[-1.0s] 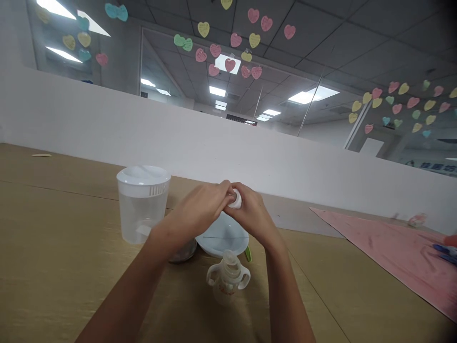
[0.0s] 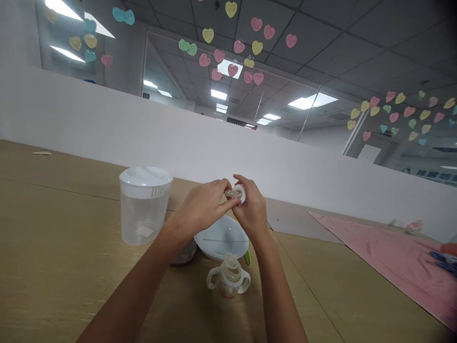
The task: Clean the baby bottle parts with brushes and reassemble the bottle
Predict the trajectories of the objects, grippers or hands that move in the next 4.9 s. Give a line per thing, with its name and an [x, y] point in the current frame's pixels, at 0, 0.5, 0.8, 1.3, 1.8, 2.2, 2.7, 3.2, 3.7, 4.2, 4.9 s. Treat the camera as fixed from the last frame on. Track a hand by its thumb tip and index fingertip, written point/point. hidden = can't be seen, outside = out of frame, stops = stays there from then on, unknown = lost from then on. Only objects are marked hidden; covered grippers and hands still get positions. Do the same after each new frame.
baby bottle with white handles: [228, 279] [228, 279] [228, 279] [224, 272] stops
bottle nipple with white collar: [238, 194] [237, 195] [247, 202] [235, 256] [237, 257] [237, 256] [229, 257] stops
left hand: [238, 198]/[228, 198] [237, 199]/[225, 204] [232, 221]/[233, 213] [226, 287]/[218, 259] [224, 283]/[218, 256] [224, 283]/[220, 260] [222, 280]/[218, 257] [219, 280]/[215, 258] [217, 280]/[215, 260] [220, 279]/[213, 254] [219, 282]/[219, 254]
right hand: [237, 198]/[234, 178] [237, 200]/[231, 180] [237, 205]/[247, 198] [227, 256]/[229, 251] [229, 255]/[232, 253] [231, 255]/[233, 253] [221, 262]/[231, 243] [232, 259]/[230, 254] [226, 278]/[221, 275] [237, 264]/[233, 264] [232, 267]/[235, 249]

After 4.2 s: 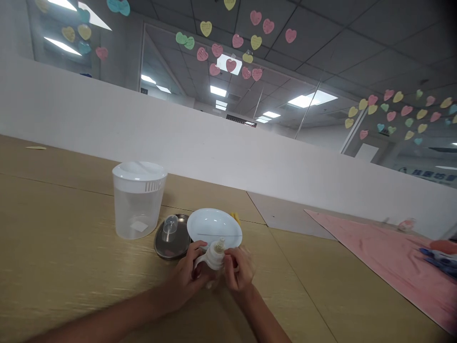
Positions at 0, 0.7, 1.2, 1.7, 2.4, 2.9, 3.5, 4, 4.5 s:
clear bottle cap: [170, 227] [170, 227] [170, 227] [170, 227] [170, 227] [170, 227] [170, 227] [173, 228] [197, 244]
left hand: [213, 272]/[207, 248] [211, 275]/[212, 248] [210, 276]/[215, 248] [207, 279]/[216, 248] [207, 271]/[214, 247] [211, 271]/[212, 255] [193, 243]/[197, 232] [175, 232]/[181, 215] [193, 257]/[192, 249]
right hand: [229, 258]/[225, 257] [224, 260]/[228, 243] [220, 259]/[223, 235] [215, 258]/[217, 234] [211, 255]/[217, 247] [213, 260]/[217, 247] [216, 260]/[214, 244] [209, 261]/[214, 244] [209, 260]/[214, 243]

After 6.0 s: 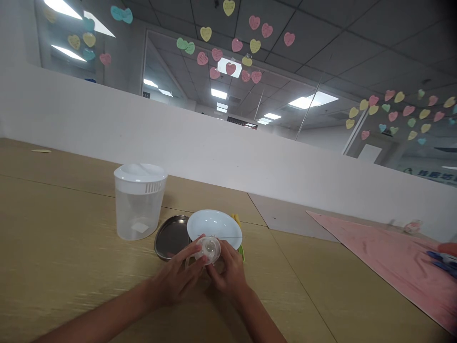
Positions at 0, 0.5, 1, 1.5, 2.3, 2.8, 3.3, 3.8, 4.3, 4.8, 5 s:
right hand: [208, 263]/[209, 242] [207, 263]/[208, 244] [207, 261]/[208, 245] [207, 263]/[219, 234] [213, 261]/[219, 239] [214, 260]/[218, 243] [215, 260]/[217, 245] [214, 258]/[215, 248] [212, 259]/[214, 253] [212, 260]/[213, 255] [212, 261]/[213, 258]

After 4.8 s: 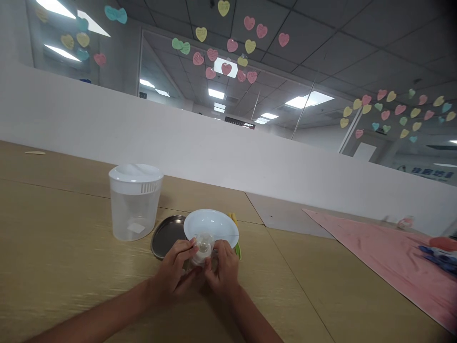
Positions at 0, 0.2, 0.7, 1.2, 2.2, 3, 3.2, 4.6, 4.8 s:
left hand: [193, 266]/[197, 249] [193, 266]/[196, 251] [194, 262]/[195, 243] [201, 272]/[203, 247] [203, 276]/[203, 248] stops
right hand: [208, 258]/[209, 253] [208, 258]/[209, 255] [213, 257]/[212, 251] [206, 259]/[213, 237] [206, 258]/[214, 237] [206, 258]/[214, 238] [207, 258]/[213, 238] [208, 254]/[213, 247] [208, 254]/[212, 248]

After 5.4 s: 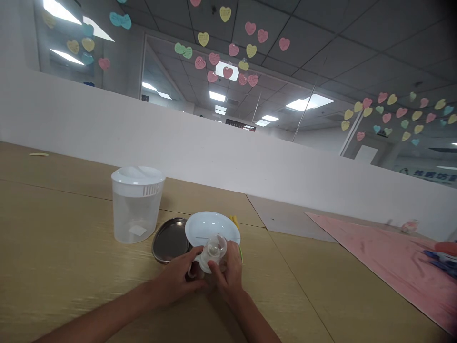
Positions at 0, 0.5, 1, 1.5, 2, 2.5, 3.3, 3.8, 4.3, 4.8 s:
clear bottle cap: [217, 247] [235, 232] [227, 237] [219, 239] [209, 235] stops
right hand: [212, 262]/[218, 239] [230, 239]/[241, 224] [228, 240]/[229, 230] [227, 239]/[222, 236] [226, 243]/[218, 243] [205, 261]/[210, 252] [221, 256]/[222, 234] [224, 255]/[225, 237] [227, 253]/[228, 235] [214, 258]/[220, 237]

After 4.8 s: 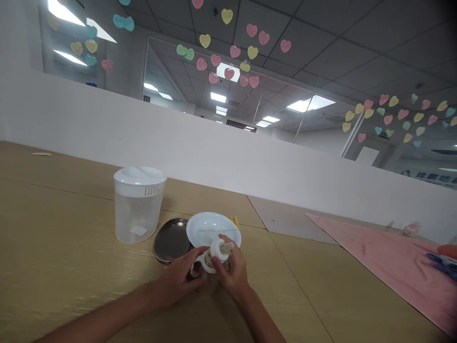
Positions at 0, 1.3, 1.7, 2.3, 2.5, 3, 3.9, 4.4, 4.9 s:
bottle nipple with white collar: [221, 249] [245, 233] [254, 236] [249, 236] [247, 236] [243, 235] [236, 242] [233, 238] [236, 234]
right hand: [215, 258]/[221, 237] [239, 235]/[245, 226] [250, 232]/[248, 235] [247, 234]/[247, 236] [244, 238]/[246, 229] [238, 242]/[243, 228] [236, 250]/[230, 238] [230, 243]/[232, 232] [232, 236]/[236, 226]

